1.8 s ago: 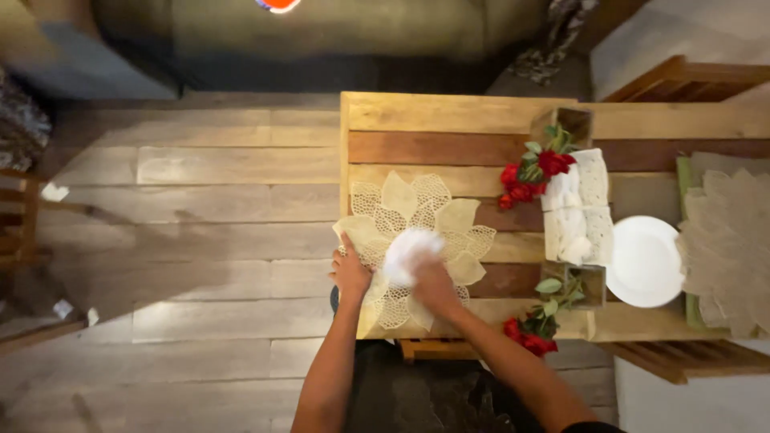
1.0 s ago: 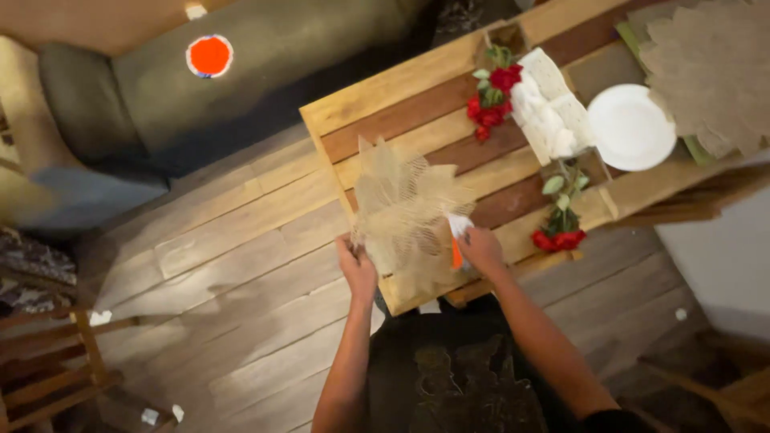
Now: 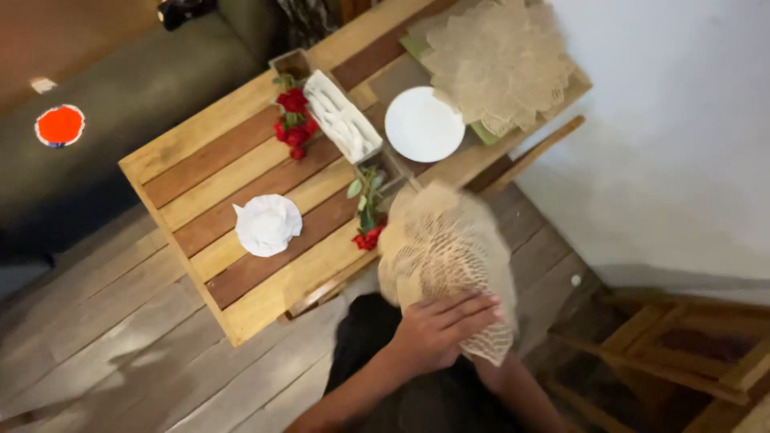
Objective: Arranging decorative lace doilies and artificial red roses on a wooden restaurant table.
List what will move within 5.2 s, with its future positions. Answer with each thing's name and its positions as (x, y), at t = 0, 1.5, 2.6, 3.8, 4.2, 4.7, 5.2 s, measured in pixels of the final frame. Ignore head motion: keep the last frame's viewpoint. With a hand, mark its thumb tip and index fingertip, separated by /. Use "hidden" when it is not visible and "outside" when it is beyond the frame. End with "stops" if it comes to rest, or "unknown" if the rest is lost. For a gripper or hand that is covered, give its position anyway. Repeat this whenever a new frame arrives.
beige flower-shaped lace doily: (445, 267) (505, 72) stops
white and orange cleaning cloth: (268, 225) (268, 225) (268, 225) (277, 232) (294, 270) (358, 274) (444, 230)
left hand: (458, 318)/(494, 303) (490, 126)/(473, 124) (359, 309)/(354, 302) (242, 318)/(245, 308) (184, 309)/(184, 298) (307, 250)/(305, 240) (384, 204)/(369, 199)
right hand: (461, 242)/(442, 226) (581, 77)/(565, 81) (391, 262)/(376, 248) (278, 263)/(276, 243) (306, 261)/(307, 267) (376, 251)/(366, 262) (452, 209)/(441, 217)

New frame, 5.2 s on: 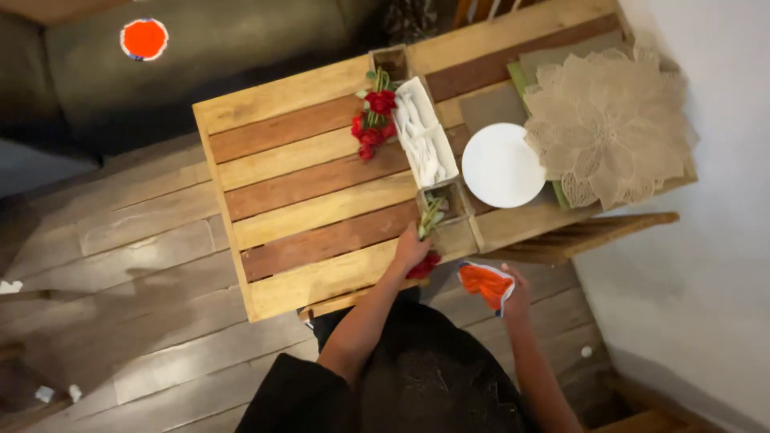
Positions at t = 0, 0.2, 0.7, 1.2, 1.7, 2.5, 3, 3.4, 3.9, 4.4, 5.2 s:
white and orange cleaning cloth: (487, 285) (474, 285) (383, 239) (298, 254) (284, 278) (398, 267) (378, 274) (343, 298) (266, 300) (285, 275) (341, 253)
bunch of artificial red roses: (427, 235) (416, 237) (360, 248) (279, 281) (273, 301) (343, 279) (378, 265) (349, 292) (246, 291) (240, 317) (326, 265)
left hand: (432, 235)/(418, 222) (419, 232)/(415, 225) (353, 259)/(346, 238) (287, 291)/(281, 272) (285, 312)/(282, 300) (345, 284)/(347, 272) (345, 282)/(330, 251) (298, 260)/(312, 260) (202, 262)/(227, 271) (176, 264)/(202, 277) (288, 240)/(309, 239)
right hand: (503, 267)/(487, 270) (488, 263)/(470, 264) (389, 227)/(374, 226) (301, 226)/(287, 230) (280, 246)/(280, 252) (410, 235)/(384, 243) (364, 257)/(364, 241) (315, 288)/(311, 266) (243, 305)/(242, 272) (271, 254)/(272, 246) (325, 231)/(326, 229)

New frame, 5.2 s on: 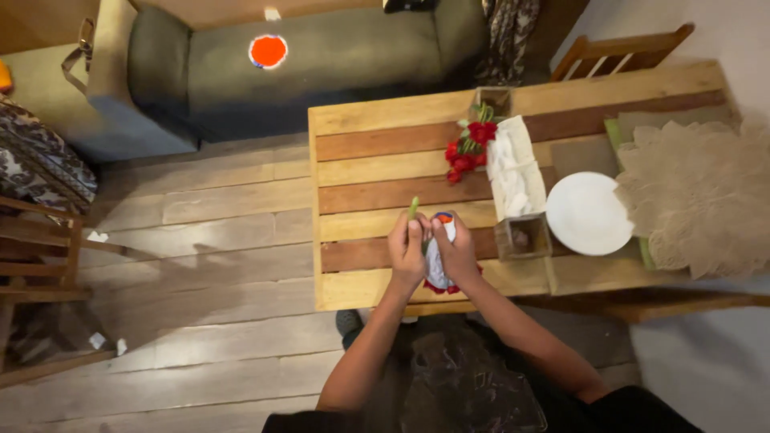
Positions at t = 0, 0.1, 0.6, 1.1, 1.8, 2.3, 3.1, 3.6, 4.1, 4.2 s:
white and orange cleaning cloth: (439, 250) (450, 250) (469, 234) (476, 263) (486, 270) (461, 261) (441, 292) (576, 279) stops
bunch of artificial red roses: (431, 255) (438, 255) (378, 209) (466, 222) (463, 235) (442, 223) (444, 208) (586, 208) (598, 204) (586, 199)
left hand: (411, 223)/(424, 227) (416, 224)/(428, 229) (356, 207)/(365, 207) (404, 211)/(415, 215) (463, 257)/(450, 232) (438, 250)/(437, 244) (452, 232)/(456, 235) (576, 249)/(571, 237) (570, 270)/(561, 276) (560, 274)/(551, 277)
right hand: (433, 225)/(431, 225) (447, 218)/(442, 223) (472, 215)/(466, 217) (500, 226)/(477, 224) (486, 232)/(484, 223) (472, 223)/(465, 216) (446, 260)/(454, 242) (580, 252)/(577, 251) (592, 244)/(586, 243) (582, 244)/(576, 243)

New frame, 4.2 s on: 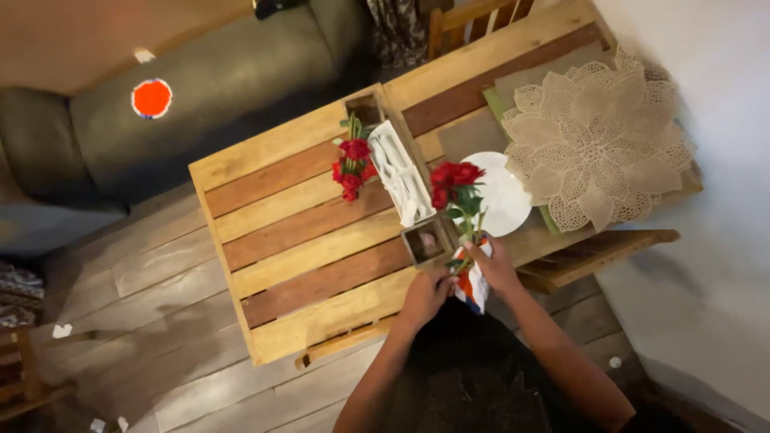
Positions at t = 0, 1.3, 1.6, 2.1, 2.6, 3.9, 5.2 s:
white and orange cleaning cloth: (472, 278) (628, 228) (544, 261) (387, 276) (373, 238) (381, 259) (340, 330)
bunch of artificial red roses: (461, 198) (618, 151) stops
bunch of artificial red roses: (353, 164) (353, 164) (353, 164) (353, 164) (353, 164) (336, 235) (296, 300)
left hand: (454, 281)/(450, 285) (571, 238)/(564, 223) (501, 246)/(497, 238) (350, 256)/(350, 249) (344, 204)/(316, 189) (322, 256)/(320, 259) (288, 299)/(288, 305)
right hand: (469, 244)/(468, 241) (633, 205)/(655, 187) (543, 235)/(540, 224) (381, 261)/(380, 240) (366, 220)/(370, 195) (372, 231)/(369, 227) (314, 327)/(306, 283)

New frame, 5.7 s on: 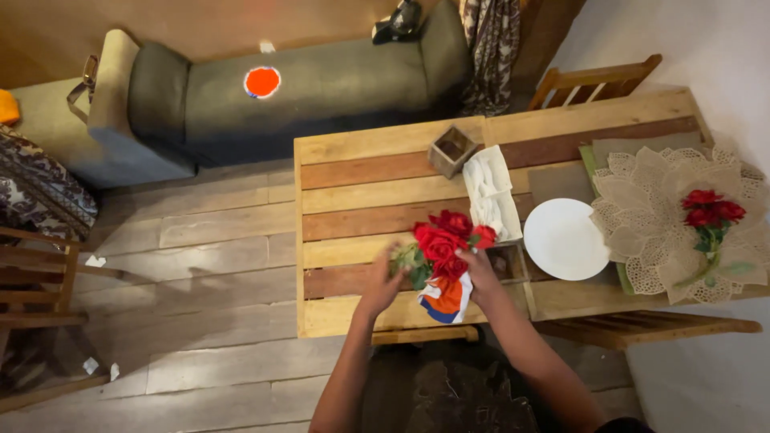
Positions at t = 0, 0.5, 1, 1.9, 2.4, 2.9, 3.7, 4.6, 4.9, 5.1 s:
white and orange cleaning cloth: (446, 297) (461, 256) (451, 274) (431, 308) (491, 300) (507, 290) (587, 311) (561, 260) (475, 215) (436, 198)
bunch of artificial red roses: (443, 245) (418, 243) (412, 269) (401, 246) (518, 259) (558, 245) (615, 244) (636, 221) stops
left hand: (404, 265)/(392, 244) (396, 273)/(396, 287) (398, 293)/(392, 303) (418, 285)/(425, 287) (492, 281)/(493, 286) (521, 283)/(522, 299) (578, 279)/(577, 295) (550, 250)/(549, 245) (475, 224)/(467, 214) (434, 199)/(429, 190)
right hand: (454, 252)/(454, 230) (470, 227)/(463, 221) (420, 235)/(420, 223) (436, 269)/(429, 253) (480, 269)/(476, 264) (518, 259)/(513, 253) (594, 281)/(596, 286) (570, 230)/(563, 227) (482, 187)/(479, 180) (436, 175)/(438, 161)

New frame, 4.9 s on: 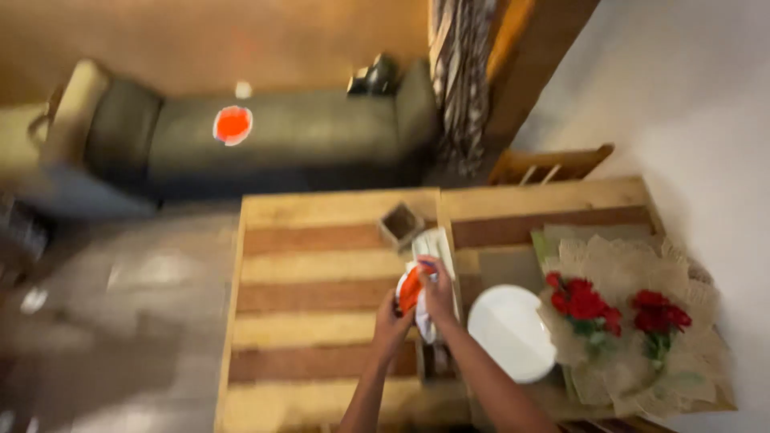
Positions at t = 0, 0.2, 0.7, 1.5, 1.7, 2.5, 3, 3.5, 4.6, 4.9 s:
white and orange cleaning cloth: (414, 297) (381, 269) (367, 276) (363, 394) (370, 398) (366, 318) (375, 324) hidden hidden (365, 351)
small square wooden vase box: (402, 225) (402, 225) (387, 227) (352, 339) (352, 339) (352, 339) (352, 339) (345, 377) (351, 370) (348, 377)
left hand: (415, 306)/(408, 292) (379, 270)/(375, 259) (359, 272)/(356, 263) (343, 365)/(350, 362) (342, 368)/(346, 357) (324, 355)/(324, 345) (337, 350)/(336, 338) (343, 348)/(341, 338) (351, 335)/(349, 325) (351, 352)/(348, 333)
right hand: (420, 270)/(419, 260) (382, 245)/(386, 230) (370, 245)/(372, 238) (369, 366)/(362, 359) (382, 370)/(379, 352) (343, 364)/(351, 330) (366, 358)/(369, 351) (343, 379)/(345, 371) (352, 377)/(355, 369) (351, 391)/(354, 368)

